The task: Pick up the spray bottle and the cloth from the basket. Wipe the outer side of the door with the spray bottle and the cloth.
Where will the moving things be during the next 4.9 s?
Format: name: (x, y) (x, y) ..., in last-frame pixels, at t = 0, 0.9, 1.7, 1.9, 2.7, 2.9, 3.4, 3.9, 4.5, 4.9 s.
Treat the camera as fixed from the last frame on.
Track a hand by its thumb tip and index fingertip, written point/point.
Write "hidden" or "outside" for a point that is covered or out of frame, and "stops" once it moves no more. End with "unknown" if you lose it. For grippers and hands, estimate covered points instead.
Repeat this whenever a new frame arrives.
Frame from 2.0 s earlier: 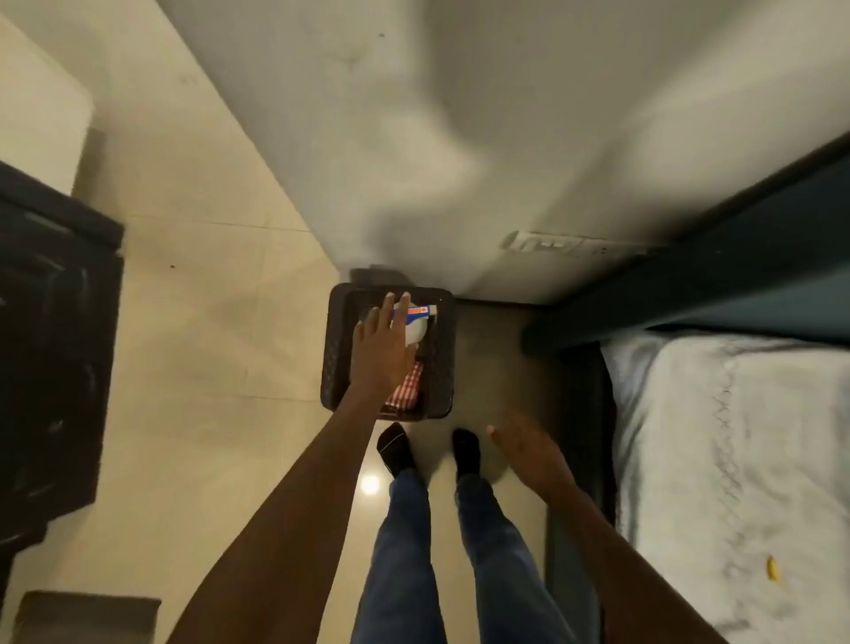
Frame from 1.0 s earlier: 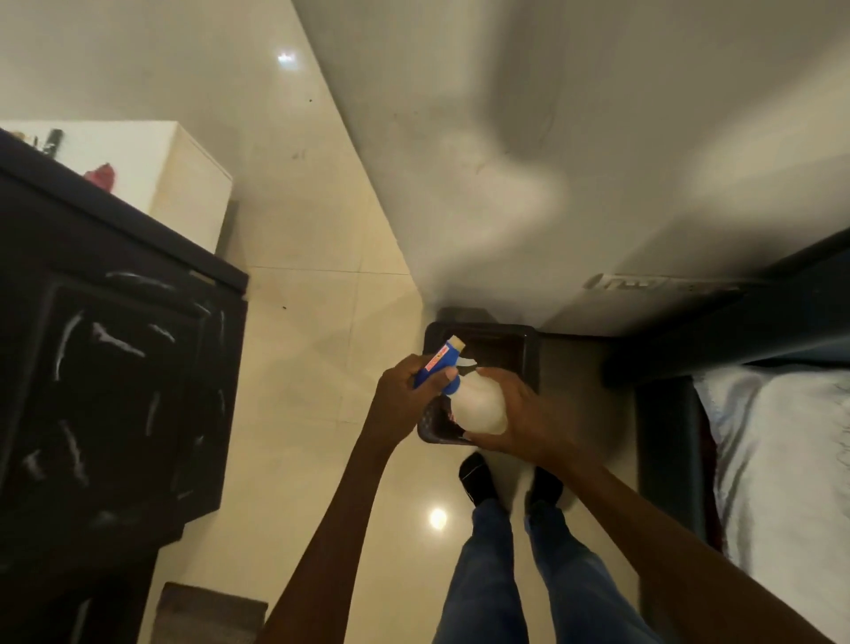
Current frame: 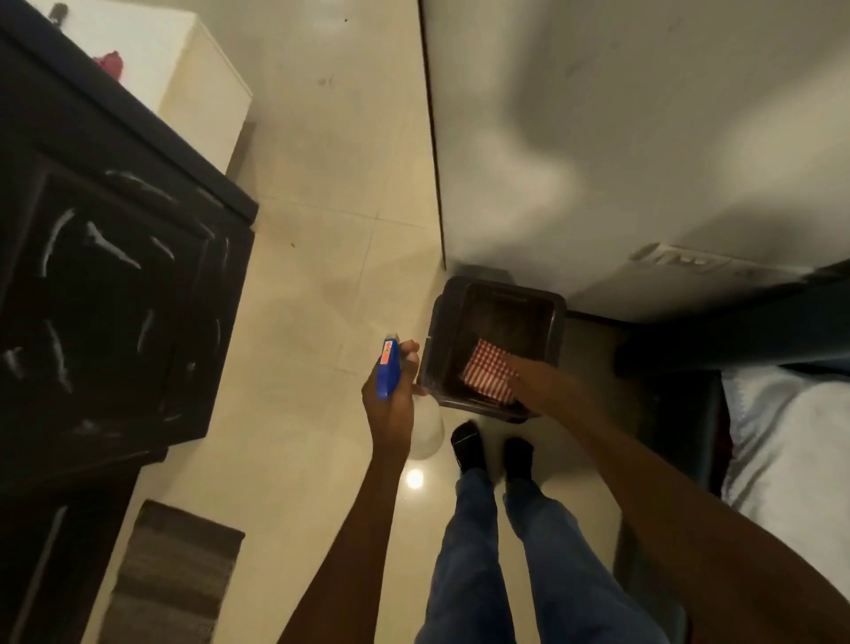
white spray bottle with blue trigger head: (414, 412) (384, 470) outside outside hidden hidden hidden hidden hidden hidden
red and white checkered cloth: (490, 370) (463, 331) outside outside hidden hidden hidden hidden hidden hidden
left hand: (410, 359)/(405, 340) (358, 421)/(350, 409) outside unknown
right hand: (506, 375)/(504, 371) (484, 355)/(477, 337) outside outside unknown

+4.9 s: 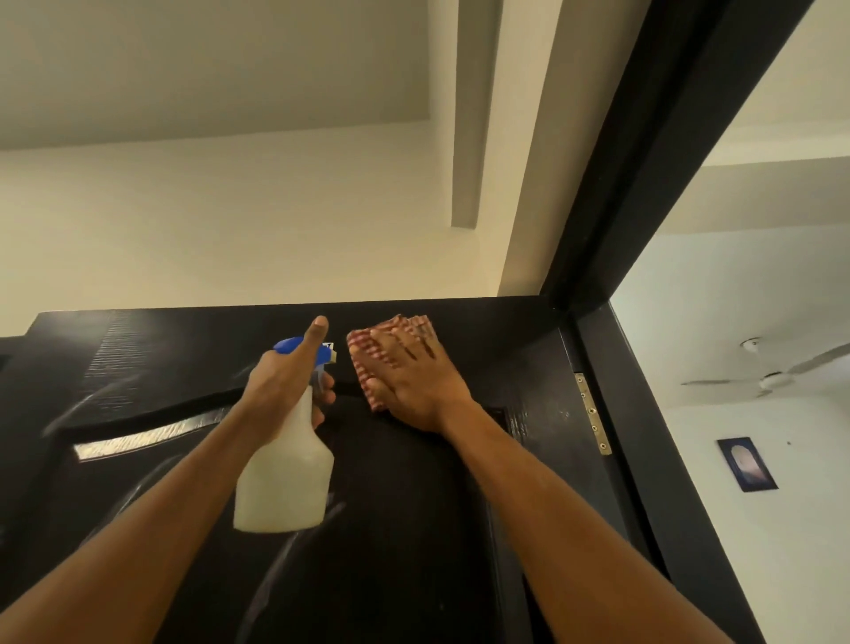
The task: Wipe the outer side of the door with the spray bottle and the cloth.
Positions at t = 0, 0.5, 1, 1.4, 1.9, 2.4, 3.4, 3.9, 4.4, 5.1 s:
white spray bottle with blue trigger head: (288, 453) (291, 455) (322, 480) (300, 517) (151, 536) (28, 487) outside outside outside outside
red and white checkered cloth: (390, 356) (431, 316) (535, 334) (531, 399) (363, 414) (307, 390) (17, 411) (246, 340) outside (75, 422)
left hand: (324, 320)/(331, 372) (322, 316)/(334, 364) (350, 338)/(360, 382) (328, 361)/(344, 414) (187, 368)/(212, 415) (60, 332)/(92, 388) outside outside outside outside
right hand: (373, 379)/(361, 340) (387, 331)/(396, 300) (500, 341)/(524, 312) (493, 410)/(512, 365) (333, 431)/(335, 384) (263, 396)/(290, 357) outside (192, 325)/(238, 305) outside (27, 450)/(44, 400)

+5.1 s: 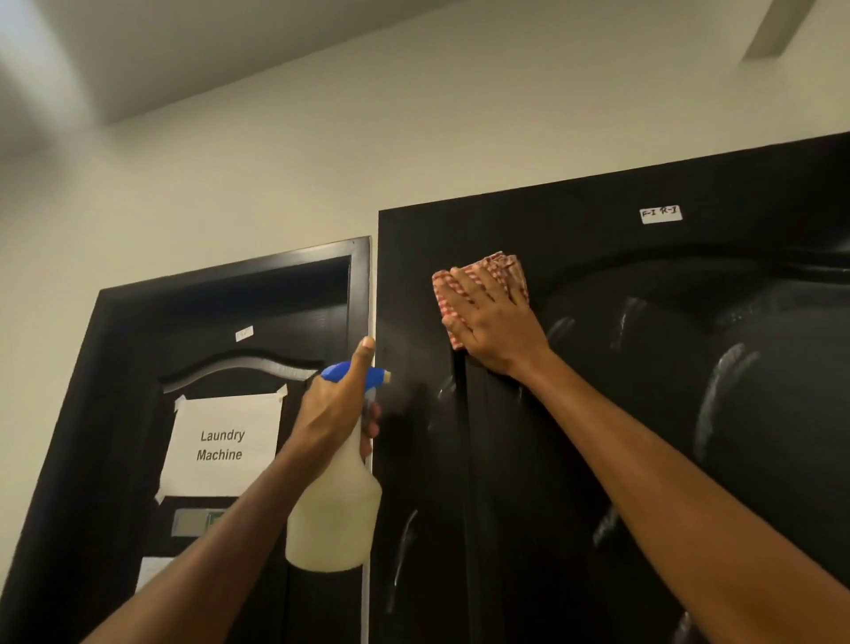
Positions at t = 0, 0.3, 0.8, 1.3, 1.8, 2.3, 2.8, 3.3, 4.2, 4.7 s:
white spray bottle with blue trigger head: (337, 485) (332, 507) (308, 505) (309, 529) outside (328, 581) (360, 523) (466, 513) (666, 519) outside
red and white checkered cloth: (478, 295) (476, 293) (410, 485) (460, 295) outside (527, 316) (579, 301) (626, 306) (846, 308) outside
left hand: (361, 344)/(373, 391) (358, 364)/(372, 414) (327, 361)/(339, 403) (328, 372)/(339, 414) (312, 492)/(333, 550) (350, 394)/(371, 444) (387, 355)/(402, 397) (485, 352)/(494, 405) (670, 343)/(670, 407) outside
right hand: (452, 317)/(445, 278) (441, 309)/(441, 272) (393, 569)/(360, 525) (420, 317)/(423, 276) outside (491, 327)/(501, 287) (544, 310)/(572, 273) (600, 329)/(603, 282) (810, 337)/(810, 283) outside

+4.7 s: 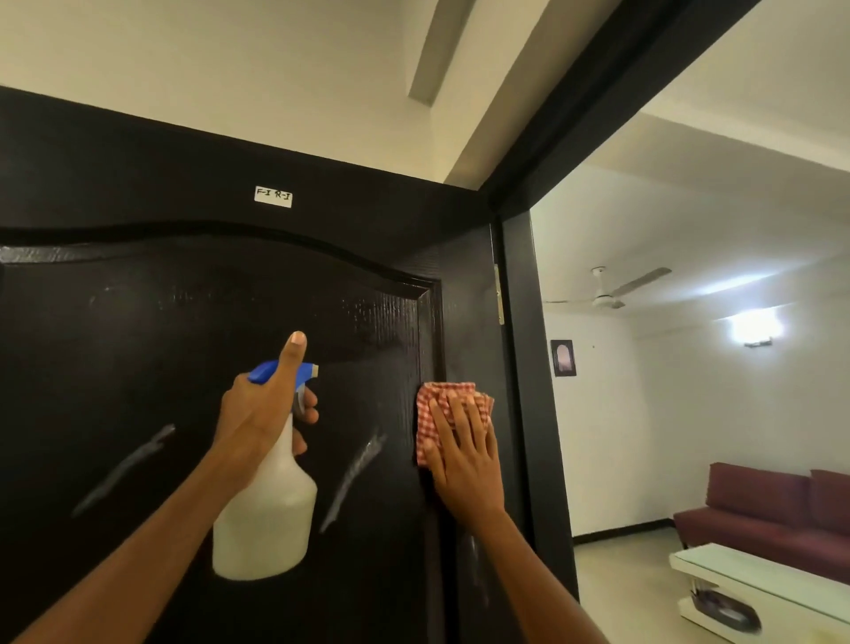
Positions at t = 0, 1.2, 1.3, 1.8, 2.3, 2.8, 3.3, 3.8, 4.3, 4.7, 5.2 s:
white spray bottle with blue trigger head: (268, 489) (266, 529) (231, 538) (83, 583) outside outside outside outside outside outside outside
red and white checkered cloth: (453, 420) (479, 458) (459, 411) (267, 448) (390, 473) (337, 411) outside (160, 579) (141, 281) outside (294, 416)
left hand: (302, 338)/(312, 396) (299, 367)/(308, 423) (269, 370)/(282, 423) (132, 397)/(161, 446) (59, 432)/(101, 491) outside/(16, 501) outside outside outside outside outside
right hand: (430, 443)/(445, 400) (447, 468)/(482, 439) (429, 426)/(459, 395) (238, 516)/(218, 464) (346, 492)/(391, 457) (287, 393)/(338, 363) outside (88, 635)/(133, 557) (97, 304)/(114, 242) outside (260, 439)/(286, 392)

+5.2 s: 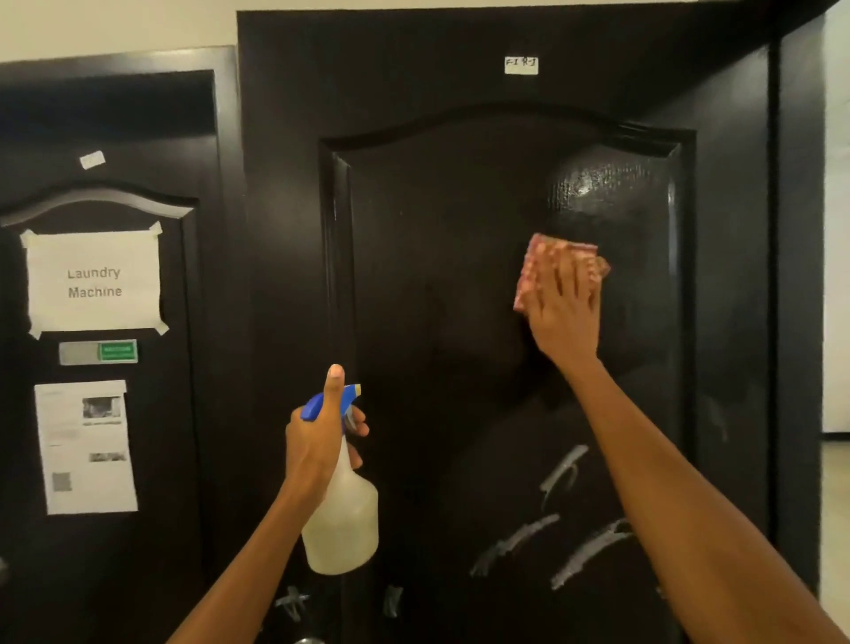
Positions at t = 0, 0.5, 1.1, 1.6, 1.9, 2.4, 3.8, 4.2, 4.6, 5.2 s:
white spray bottle with blue trigger head: (340, 495) (419, 508) (508, 496) (512, 513) (576, 514) (648, 520) (579, 576) (559, 611) outside outside
red and white checkered cloth: (559, 274) (516, 467) (612, 380) (568, 472) (683, 375) (699, 447) (675, 440) (672, 619) (642, 534) (538, 561)
left hand: (337, 373)/(359, 407) (411, 389)/(431, 428) (496, 389)/(505, 418) (495, 400)/(513, 432) (562, 402)/(574, 428) (632, 410)/(643, 439) (573, 465)/(577, 504) (563, 497)/(570, 543) (526, 542)/(528, 599) (445, 547)/(455, 585)
right hand: (533, 292)/(549, 255) (518, 507)/(494, 477) (580, 397)/(591, 362) (576, 515)/(553, 482) (656, 397)/(668, 355) (669, 471)/(693, 431) (647, 445)/(681, 428) (664, 578)/(679, 598) (631, 526)/(660, 514) (519, 594)/(528, 541)

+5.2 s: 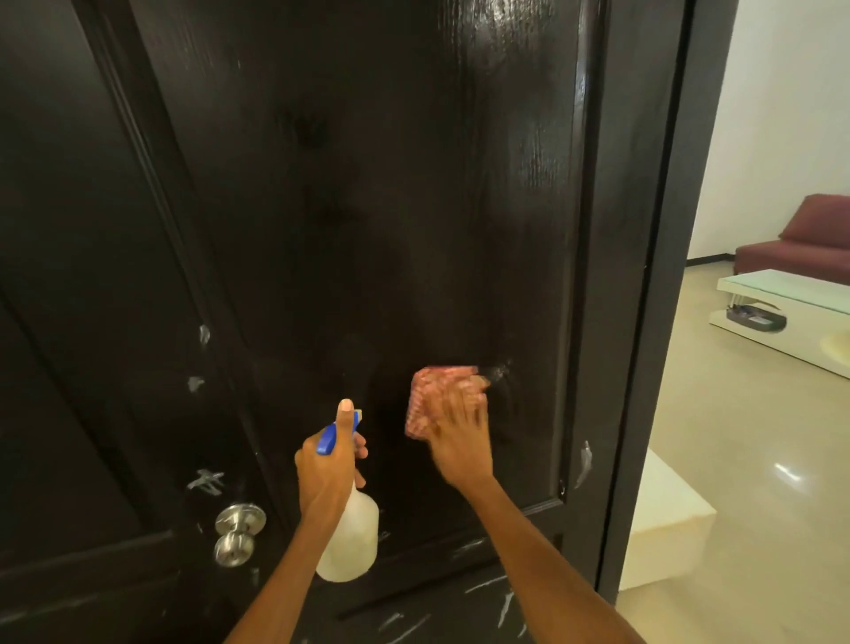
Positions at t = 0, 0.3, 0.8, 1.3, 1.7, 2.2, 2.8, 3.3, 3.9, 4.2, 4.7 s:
white spray bottle with blue trigger head: (347, 511) (355, 504) (299, 521) (222, 539) (171, 529) (128, 559) (71, 546) (52, 598) outside (62, 641) (119, 571)
red and white checkered cloth: (445, 398) (546, 322) (478, 430) (346, 449) (355, 342) (279, 398) (207, 401) (163, 275) (263, 462) (192, 446) (250, 323)
left hand: (346, 406)/(363, 436) (352, 402)/(369, 437) (296, 415)/(314, 438) (219, 424)/(248, 451) (156, 418)/(194, 437) (112, 436)/(158, 449) (37, 419)/(98, 434) (16, 470)/(73, 476) (14, 526)/(70, 542) (44, 505)/(93, 532) (94, 452)/(146, 481)
right hand: (430, 428)/(436, 384) (532, 310)/(568, 307) (446, 410)/(474, 408) (363, 487)/(325, 453) (324, 373)/(347, 329) (280, 436)/(254, 393) (224, 450)/(178, 427) (132, 313)/(116, 257) (291, 497)/(243, 485) (199, 491)/(143, 469) (232, 357)/(222, 311)

